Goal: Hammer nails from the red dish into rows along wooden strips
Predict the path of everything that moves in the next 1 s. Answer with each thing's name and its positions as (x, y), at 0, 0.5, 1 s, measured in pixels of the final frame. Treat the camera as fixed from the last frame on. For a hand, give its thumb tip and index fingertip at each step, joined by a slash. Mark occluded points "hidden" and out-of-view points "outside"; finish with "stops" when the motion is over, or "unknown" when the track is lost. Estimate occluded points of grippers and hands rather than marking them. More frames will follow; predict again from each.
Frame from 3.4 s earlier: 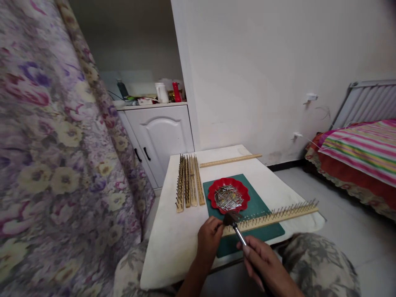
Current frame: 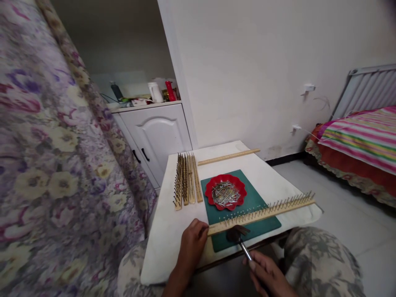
small metal nail: (207, 227) (218, 226) (221, 223)
left hand: (206, 228)/(209, 232) (213, 230)/(217, 235) (217, 228)/(220, 232)

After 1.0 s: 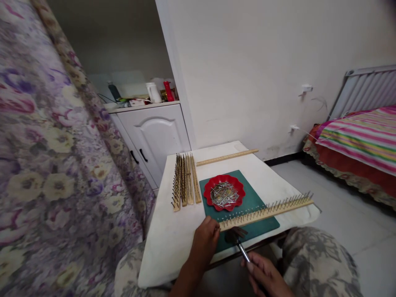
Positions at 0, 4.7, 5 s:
left hand: (216, 229)/(219, 233) (205, 217)/(205, 222) (210, 224)/(211, 225)

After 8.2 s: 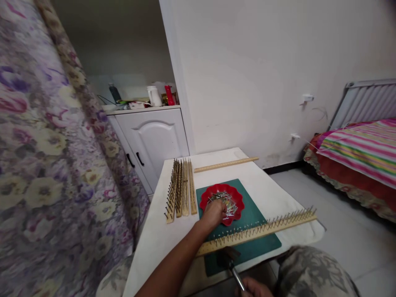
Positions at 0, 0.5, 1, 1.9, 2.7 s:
claw hammer with metal shaft: hidden hidden hidden (237, 277) (229, 263)
small metal nail: hidden hidden (216, 223) (213, 243) (213, 244)
left hand: (223, 215)/(227, 215) (221, 210)/(225, 212) (215, 226)/(216, 225) (212, 244)/(214, 249) (211, 247)/(213, 253)

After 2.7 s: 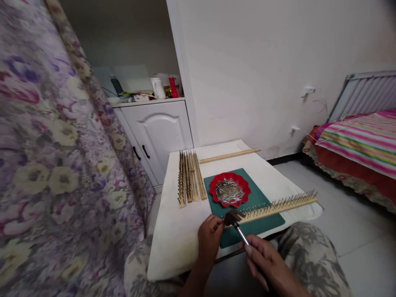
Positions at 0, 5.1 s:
left hand: (223, 224)/(225, 229) (232, 195)/(234, 196)

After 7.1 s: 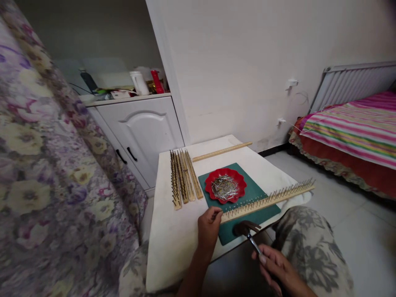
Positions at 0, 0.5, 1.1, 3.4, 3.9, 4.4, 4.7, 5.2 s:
claw hammer with metal shaft: (254, 243) (253, 244) (234, 218) hidden (247, 241) (248, 242) (248, 242) (245, 230)
small metal nail: hidden hidden hidden (225, 186) (217, 201) (223, 215) stops
left hand: (221, 213)/(223, 215) (222, 213)/(224, 215) (221, 215)/(225, 217) (224, 189)/(225, 190) (218, 202)/(217, 201) (222, 216)/(223, 219) (223, 216)/(224, 218) (223, 219)/(226, 221)
right hand: (259, 255)/(255, 261) (258, 256)/(255, 263) (236, 226)/(234, 232) unknown

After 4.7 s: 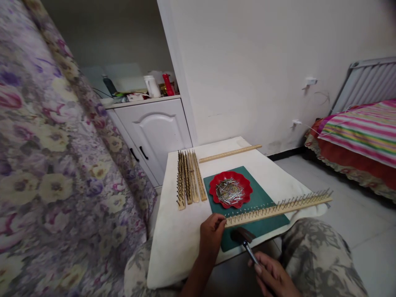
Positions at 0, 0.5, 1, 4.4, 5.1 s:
claw hammer with metal shaft: (249, 251) (246, 239) (239, 230) (252, 248) (252, 249)
small metal nail: hidden hidden hidden (216, 204) (222, 220)
left hand: (225, 220)/(226, 223) (225, 223)/(228, 226) (224, 224)/(227, 228) (213, 205)/(214, 209) (219, 222)/(222, 226)
right hand: (255, 265)/(251, 271) (251, 251)/(248, 258) (240, 240)/(242, 251) (259, 259)/(253, 270) (259, 261)/(255, 270)

